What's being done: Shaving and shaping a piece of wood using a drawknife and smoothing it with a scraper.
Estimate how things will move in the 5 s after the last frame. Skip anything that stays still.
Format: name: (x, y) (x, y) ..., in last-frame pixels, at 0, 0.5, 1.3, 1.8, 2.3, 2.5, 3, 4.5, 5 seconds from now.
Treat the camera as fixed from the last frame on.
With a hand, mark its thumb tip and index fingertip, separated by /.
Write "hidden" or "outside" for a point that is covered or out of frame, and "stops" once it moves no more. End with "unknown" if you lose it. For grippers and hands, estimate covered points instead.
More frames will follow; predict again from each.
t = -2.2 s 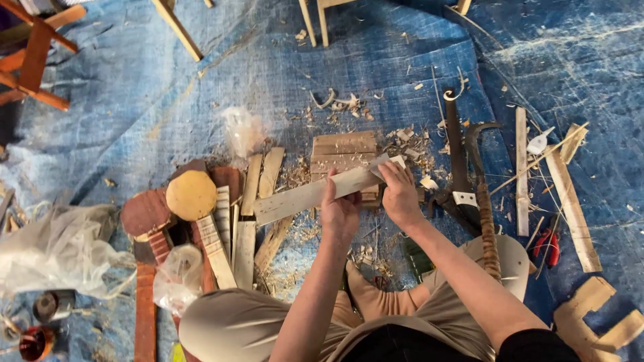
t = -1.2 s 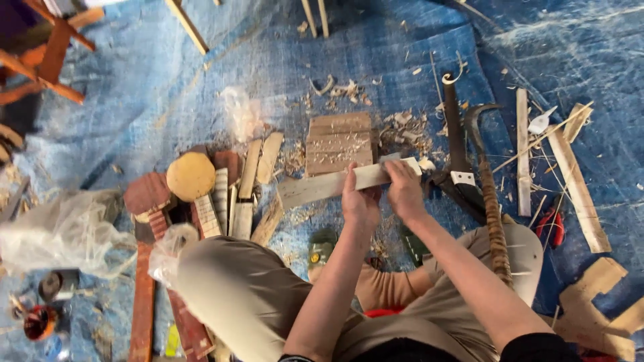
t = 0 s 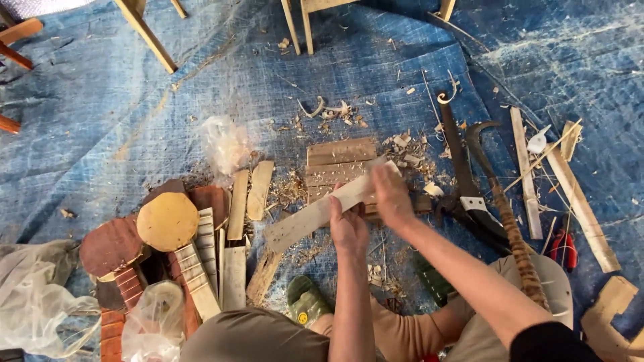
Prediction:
flat pale wooden slat: (331, 206) (333, 204) (336, 201) (339, 199) (344, 202) (341, 203) (340, 195) (395, 172) (367, 186)
small grey sandpaper piece: (375, 166) (359, 182) (361, 175) (358, 179) (376, 169) (383, 167) (412, 159) (395, 168) (378, 199)
left hand: (326, 196)/(339, 182) (324, 195)/(340, 181) (329, 194)/(341, 180) (327, 193)/(342, 178) (334, 195)/(347, 182) (334, 196)/(349, 183) (343, 183)/(344, 182) (384, 198)/(385, 193) (370, 195)/(370, 203)
right hand: (374, 189)/(366, 172) (365, 196)/(356, 180) (372, 195)/(358, 178) (374, 193)/(359, 179) (384, 191)/(372, 174) (385, 189)/(373, 170) (426, 181)/(416, 159) (405, 175)/(389, 166) (375, 219)/(371, 207)

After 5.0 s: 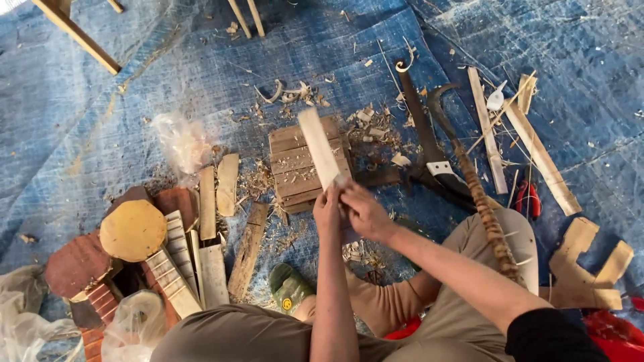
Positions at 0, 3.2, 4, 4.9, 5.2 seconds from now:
flat pale wooden slat: (329, 173) (282, 207) stops
small grey sandpaper piece: (342, 184) hidden (306, 228) stops
curved billhook knife with long wrapped handle: (469, 171) (553, 196) (377, 146) (353, 150) (355, 149)
left hand: (335, 181)/(337, 188) (250, 303)/(246, 305) (271, 120)/(267, 116) (274, 93)/(275, 90) (274, 87)/(276, 83)
right hand: (342, 205)/(337, 193) (529, 235)/(481, 201) (367, 109)/(357, 105) (312, 90)/(296, 65) (314, 95)/(298, 66)

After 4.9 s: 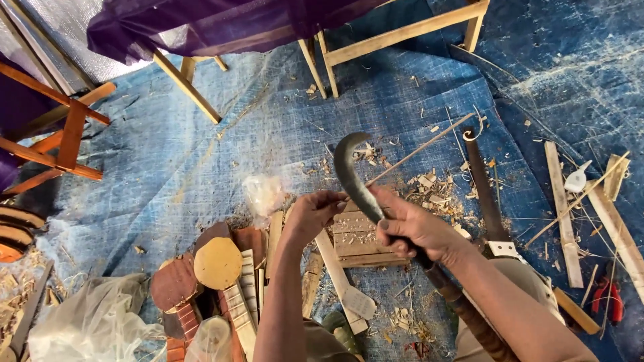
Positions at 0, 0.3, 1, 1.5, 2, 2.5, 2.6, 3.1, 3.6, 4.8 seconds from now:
curved billhook knife with long wrapped handle: (417, 253) (418, 252) (427, 248) (450, 238) (476, 234) (420, 265) (421, 262) (425, 264) (428, 261) (450, 252)
thin bamboo stick: (408, 158) (408, 154) (404, 163) (393, 170) (385, 175) (418, 166) (419, 167) (422, 161) (427, 158) (411, 172)
left hand: (343, 207)/(344, 200) (344, 203)/(346, 197) (339, 205)/(343, 197) (329, 210)/(334, 201) (317, 214)/(322, 204) (350, 209)/(356, 199) (352, 207)/(357, 199) (353, 203)/(359, 199) (356, 206)/(361, 204) (342, 214)/(349, 204)
right hand: (380, 221)/(367, 186) (382, 223)/(370, 186) (388, 213)/(381, 172) (413, 200)/(410, 160) (441, 189)/(439, 148) (380, 231)/(377, 194) (384, 228)/(379, 195) (384, 233)/(375, 194) (390, 233)/(382, 193) (412, 210)/(407, 172)

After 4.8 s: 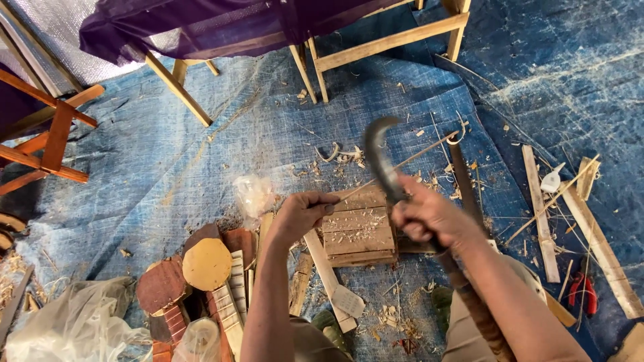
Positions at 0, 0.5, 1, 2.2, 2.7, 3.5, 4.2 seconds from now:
curved billhook knife with long wrapped handle: (435, 243) (411, 258) (438, 239) (446, 238) (477, 226) (442, 246) (425, 264)
thin bamboo stick: (395, 168) (413, 162) (404, 163) (400, 171) (365, 182) (396, 176) (395, 174)
left hand: (331, 210)/(337, 201) (341, 208)/(345, 207) (340, 210)/(344, 202) (336, 215)/(342, 206) (298, 223)/(303, 213) (327, 218)/(335, 208) (331, 216)/(338, 206)
right hand: (398, 203)/(392, 168) (373, 235)/(363, 196) (399, 204)/(396, 166) (412, 199)/(410, 164) (442, 179)/(443, 142) (407, 205)/(404, 172) (388, 226)/(381, 194)

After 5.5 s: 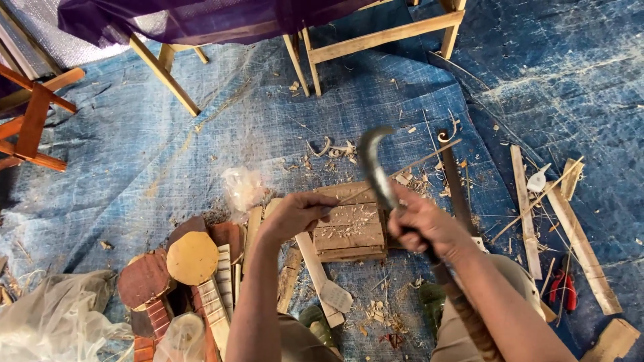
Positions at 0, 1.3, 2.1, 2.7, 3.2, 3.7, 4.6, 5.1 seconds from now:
curved billhook knife with long wrapped handle: (429, 249) (432, 250) (472, 227) (407, 262) (414, 259) (448, 244) (460, 245) (414, 261)
thin bamboo stick: (399, 172) (394, 176) (365, 191) (404, 163) (405, 169) (388, 181) (354, 177) (414, 167)
left hand: (326, 210)/(337, 202) (322, 214)/(333, 204) (297, 217)/(308, 209) (341, 207)/(347, 209) (337, 210)/(345, 203) (319, 217)/(329, 208) (301, 213)/(309, 204) (353, 207)/(357, 206)
right hand: (394, 210)/(386, 179) (402, 208)/(396, 176) (441, 178)/(442, 143) (370, 231)/(369, 195) (379, 227)/(373, 191) (417, 202)/(412, 169) (432, 196)/(430, 160) (381, 230)/(375, 195)

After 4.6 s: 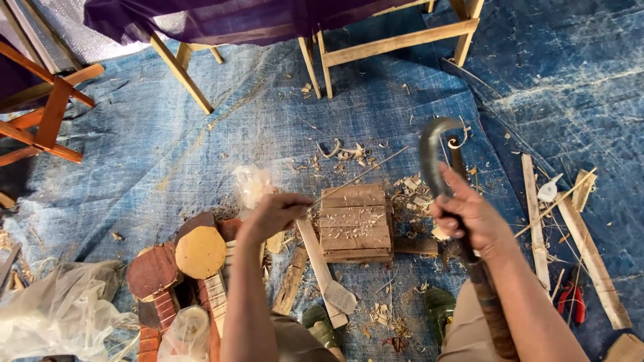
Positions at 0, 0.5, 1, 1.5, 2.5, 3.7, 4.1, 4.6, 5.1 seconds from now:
curved billhook knife with long wrapped handle: (464, 246) (417, 261) (420, 261) (452, 249) (415, 267) (440, 263) (474, 253) (421, 266) (418, 270)
thin bamboo stick: (359, 176) (420, 167) (423, 173) (397, 180) (417, 166) (403, 186) (413, 179) (425, 170) (424, 177)
left hand: (306, 210)/(313, 202) (357, 206)/(361, 205) (357, 209)/(361, 206) (334, 215)/(341, 205) (358, 207)/(362, 206) (333, 216)/(342, 208) (290, 217)/(301, 210) (360, 208)/(367, 206) (357, 211)/(364, 206)
right hand: (436, 197)/(436, 161) (385, 230)/(380, 195) (389, 232)/(379, 198) (418, 203)/(415, 168) (381, 227)/(381, 197) (409, 211)/(404, 187) (448, 192)/(447, 164) (387, 227)/(384, 194) (387, 228)/(378, 200)

